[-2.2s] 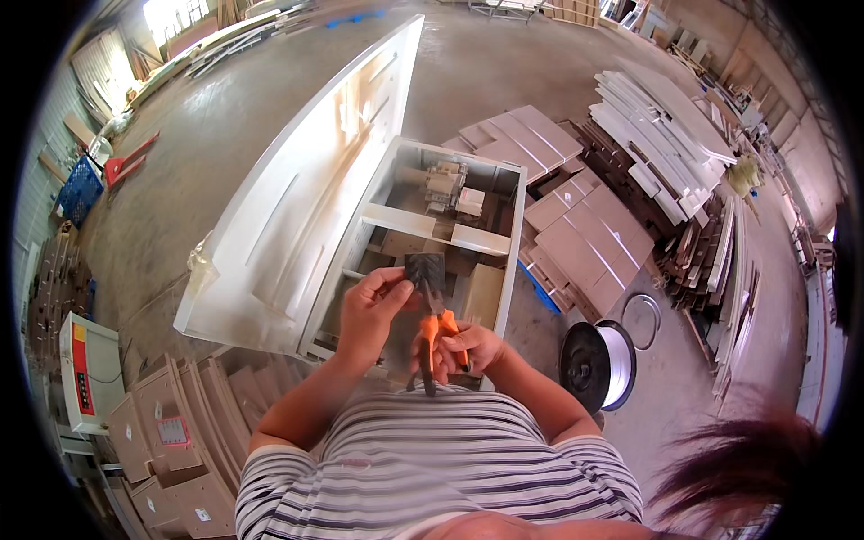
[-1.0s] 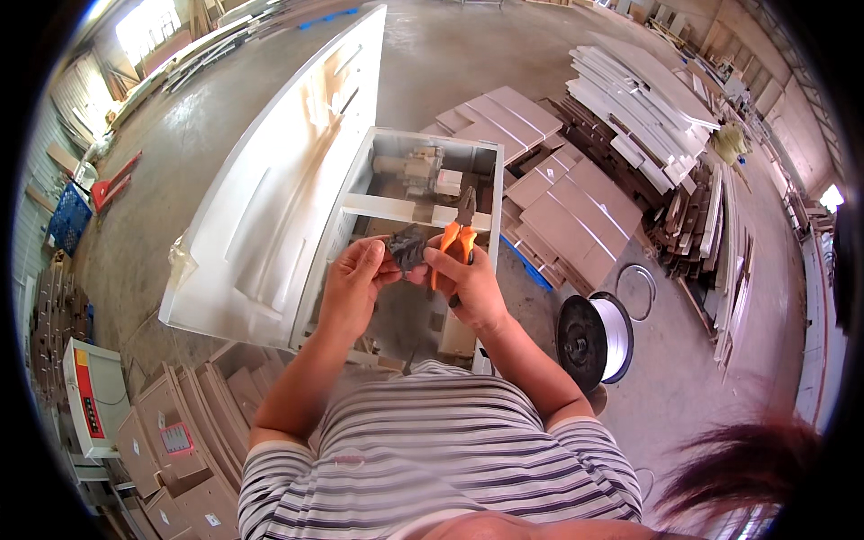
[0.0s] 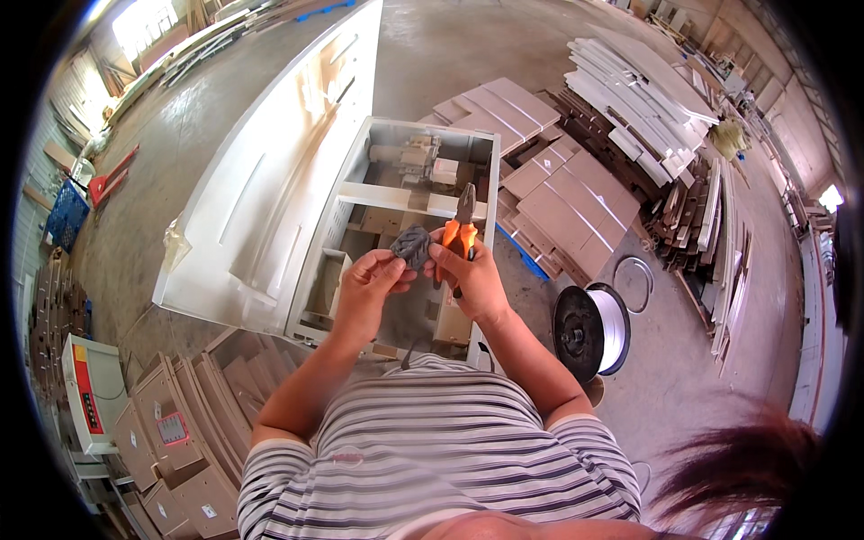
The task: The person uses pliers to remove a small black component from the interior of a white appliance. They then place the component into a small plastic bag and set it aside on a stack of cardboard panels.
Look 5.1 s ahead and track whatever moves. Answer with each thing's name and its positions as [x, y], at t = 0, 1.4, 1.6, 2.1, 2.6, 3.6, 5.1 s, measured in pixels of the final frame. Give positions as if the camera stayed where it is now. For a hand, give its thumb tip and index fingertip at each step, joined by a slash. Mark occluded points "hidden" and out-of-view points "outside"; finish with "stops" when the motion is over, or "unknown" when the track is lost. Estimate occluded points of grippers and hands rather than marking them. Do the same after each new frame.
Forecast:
orange-handled pliers: [459, 232] [462, 254] [459, 251] [455, 259] [461, 269] [458, 281] [496, 321]
small black rubber pad: [410, 247] [411, 246] [414, 250] [420, 262] [424, 271] [424, 276] [427, 283]
left hand: [399, 262]/[402, 257] [395, 249]/[400, 226] [393, 250]/[401, 237] [403, 261]/[411, 253] [410, 283]/[414, 264] [405, 271]/[413, 267] [424, 280]/[416, 280]
right hand: [437, 246]/[434, 240] [433, 266]/[436, 256] [437, 258]/[435, 258] [440, 261]/[435, 263] [444, 273]/[441, 269] [435, 289]/[441, 289] [484, 320]/[486, 318]

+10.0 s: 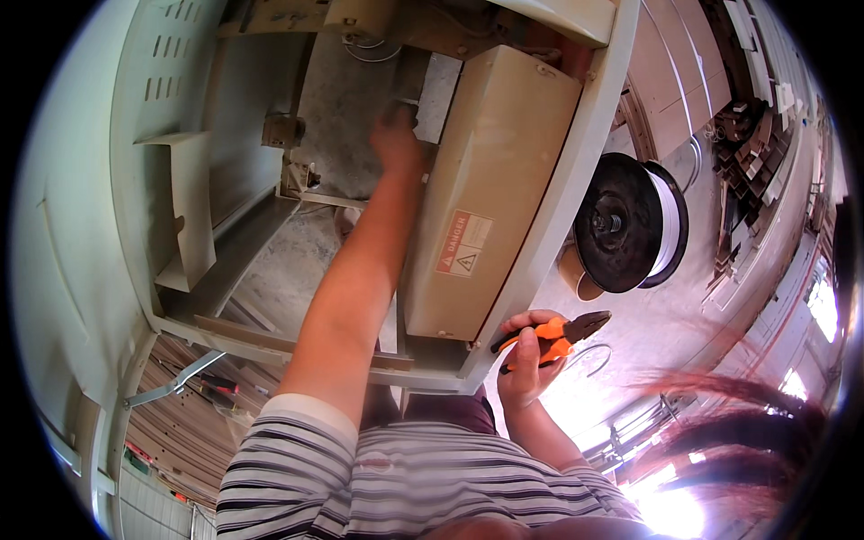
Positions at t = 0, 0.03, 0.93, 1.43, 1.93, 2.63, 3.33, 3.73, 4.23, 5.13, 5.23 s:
orange-handled pliers: [553, 339] [554, 339] [552, 339] [553, 341] [554, 338] [551, 338] [543, 342] [541, 330] [538, 298] [519, 107] [476, 92]
left hand: [407, 110]/[398, 108] [406, 109]/[398, 107] [400, 100]/[396, 101] [388, 101]/[394, 102] [396, 101]/[397, 102] [409, 102]/[404, 101] [411, 104]/[401, 102] [408, 114]/[402, 108] [374, 184]/[367, 178] [471, 291]/[464, 274] [485, 273]/[480, 254]
right hand: [525, 334]/[533, 316] [526, 333]/[532, 317] [524, 335]/[532, 318] [525, 336]/[533, 319] [526, 334]/[532, 319] [526, 332]/[528, 319] [516, 335]/[516, 326] [517, 326]/[514, 320] [516, 306]/[519, 296] [544, 134]/[508, 102] [502, 109]/[473, 85]

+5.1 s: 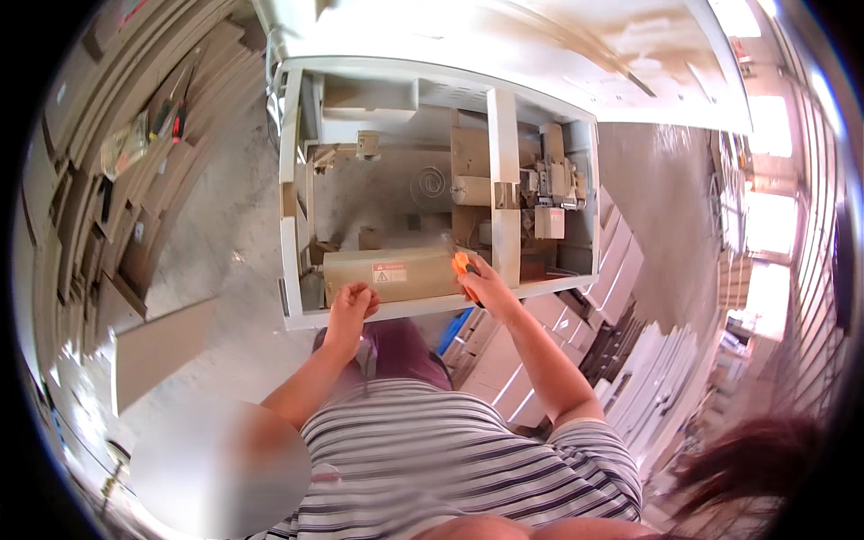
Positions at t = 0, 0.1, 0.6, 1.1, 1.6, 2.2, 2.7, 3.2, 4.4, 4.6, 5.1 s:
orange-handled pliers: [462, 265] [458, 248] [406, 204] [407, 213] [400, 210] [400, 212] [408, 214] [410, 218] [409, 214] [401, 210] [404, 219]
left hand: [367, 290]/[367, 284] [383, 290]/[386, 285] [385, 239]/[376, 230] [363, 237]/[355, 230] [362, 237]/[354, 227] [365, 238]/[356, 228] [365, 239]/[358, 229] stops
right hand: [460, 276]/[458, 262] [459, 259]/[458, 247] [423, 213]/[404, 203] [415, 211]/[398, 213] [414, 214]/[398, 215] [417, 214]/[397, 218] [421, 210]/[398, 214] [423, 214]/[399, 220] [422, 208]/[396, 213] [417, 211]/[395, 214] [416, 217]/[394, 221]

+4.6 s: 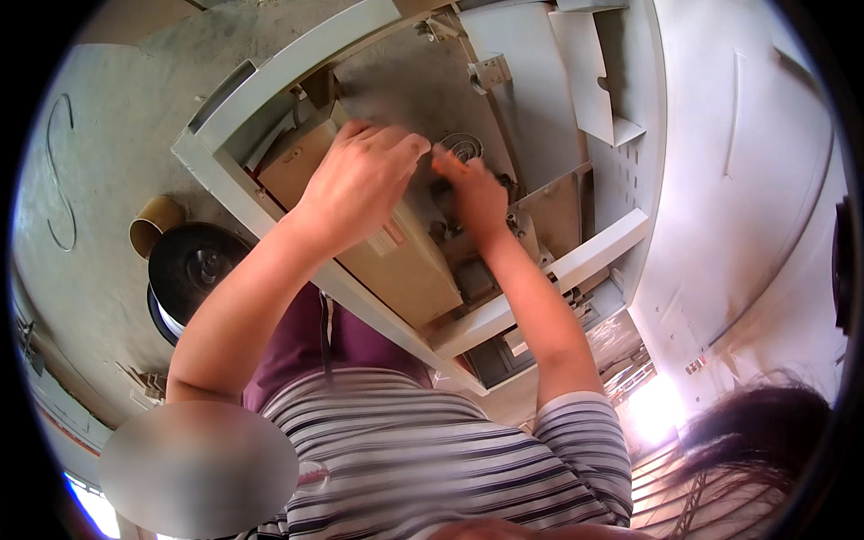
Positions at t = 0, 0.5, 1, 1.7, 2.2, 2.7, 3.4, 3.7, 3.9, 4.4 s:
orange-handled pliers: [447, 162] [438, 172] [434, 179] [443, 160] [445, 174] [448, 164] [442, 181] [445, 157] stops
right hand: [457, 183]/[439, 157] [449, 186]/[428, 161] [453, 190]/[430, 166] [448, 179]/[432, 157] [462, 185]/[442, 159] [460, 186]/[437, 159] [457, 198]/[433, 162] [447, 177]/[449, 157] [435, 181]/[435, 162] [437, 179]/[434, 155]

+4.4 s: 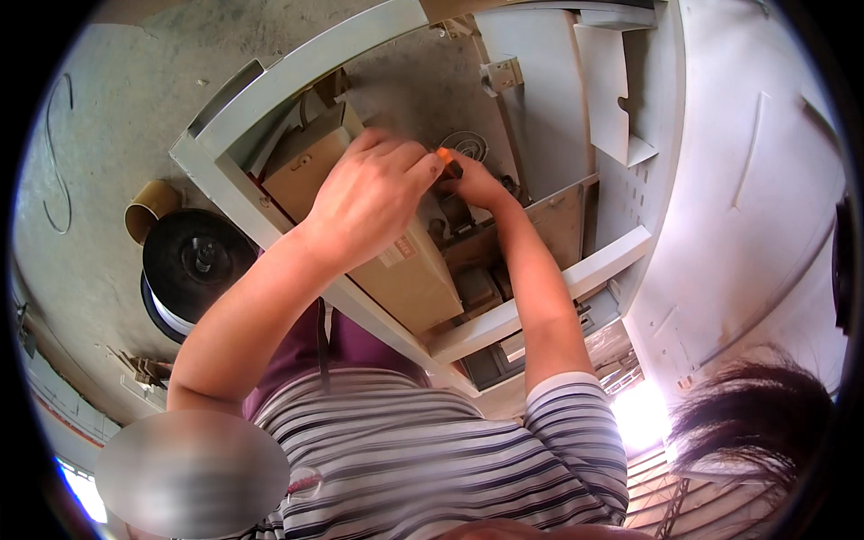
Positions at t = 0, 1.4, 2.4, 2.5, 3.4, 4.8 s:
orange-handled pliers: [447, 161] [464, 150] [512, 161] [519, 163] [544, 207] [526, 373]
small black rubber pad: hidden hidden [471, 177] [473, 176] [497, 180] [428, 174]
left hand: [414, 184]/[433, 165] [429, 168]/[419, 158] [484, 155]/[466, 161] [478, 160]/[466, 161] [481, 173]/[501, 167] [430, 175]/[432, 168]
right hand: [444, 184]/[442, 159] [446, 180]/[449, 165] [479, 168]/[483, 160] [483, 171]/[489, 162] [503, 199]/[523, 191] [516, 348]/[520, 348]

